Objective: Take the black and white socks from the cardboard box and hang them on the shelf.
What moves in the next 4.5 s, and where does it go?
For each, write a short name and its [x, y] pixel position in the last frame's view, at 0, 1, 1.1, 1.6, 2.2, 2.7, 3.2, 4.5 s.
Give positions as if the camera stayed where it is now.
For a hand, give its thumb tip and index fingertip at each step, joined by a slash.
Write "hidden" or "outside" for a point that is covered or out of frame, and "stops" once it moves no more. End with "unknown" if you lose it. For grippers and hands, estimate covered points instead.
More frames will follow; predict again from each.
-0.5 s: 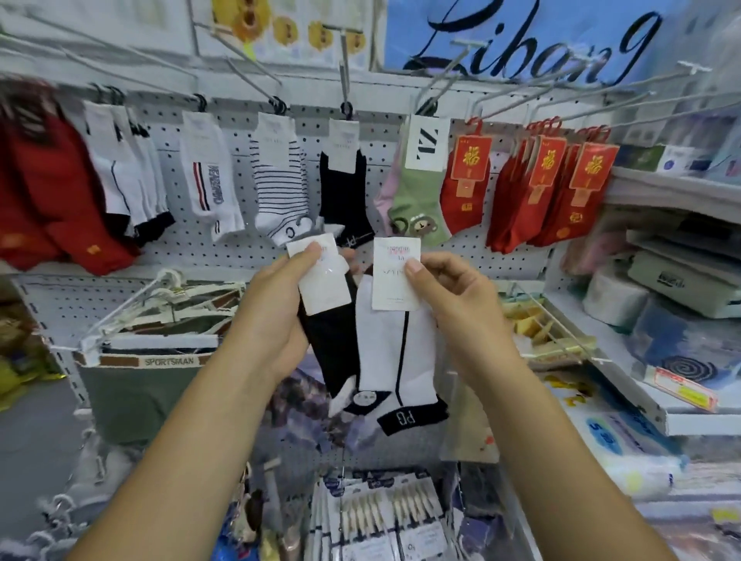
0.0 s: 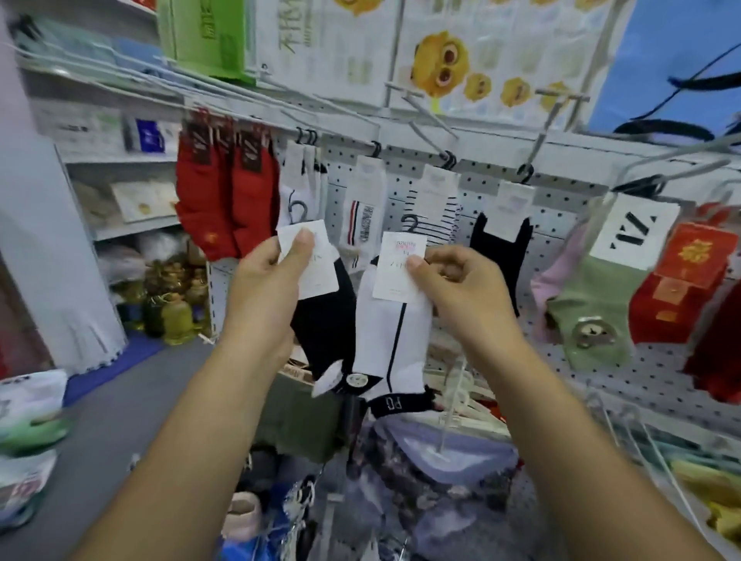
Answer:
white socks with black stripe and black cuff: [393, 324] [292, 207] [293, 210] [285, 202] stops
black socks with white tag: [323, 311] [249, 225] [252, 225] [292, 250] [477, 284] [494, 261] [488, 254] [488, 254]
left hand: [306, 234]/[320, 236] [202, 149]/[222, 176] [205, 149]/[226, 176] [269, 168]/[280, 173] [433, 175]/[423, 157] [450, 171]/[440, 151] [498, 236]/[484, 223] [594, 311]/[575, 310]
right hand: [413, 256]/[417, 258] [295, 150]/[300, 147] [292, 154]/[297, 151] [307, 176]/[300, 192] [505, 226]/[500, 233] [521, 202]/[519, 211] [611, 262]/[638, 260] [618, 311]/[617, 311]

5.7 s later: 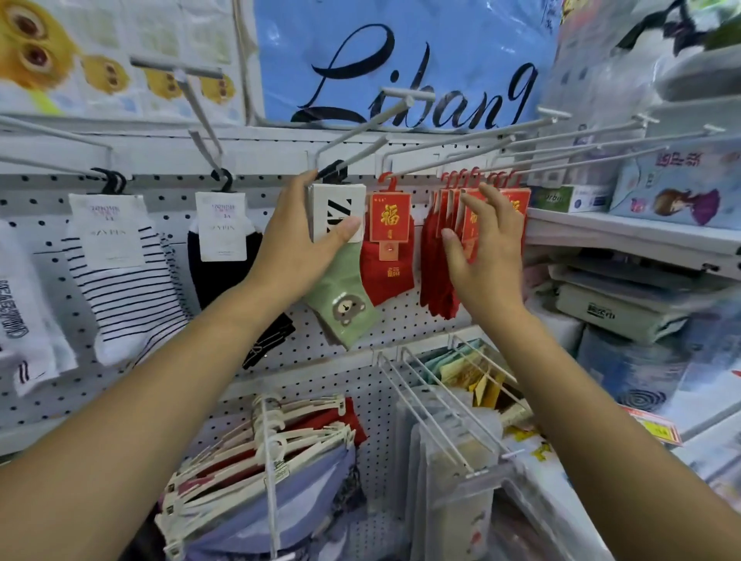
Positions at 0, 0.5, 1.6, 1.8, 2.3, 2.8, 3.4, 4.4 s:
left hand: [356, 217]/[315, 171] [369, 251]/[318, 191] [155, 275]/[138, 252] [136, 293]/[124, 237] [1, 310]/outside outside outside outside
right hand: [448, 231]/[465, 198] [462, 241]/[477, 210] [248, 260]/[251, 234] [207, 261]/[216, 221] [140, 264]/[162, 241] outside outside outside

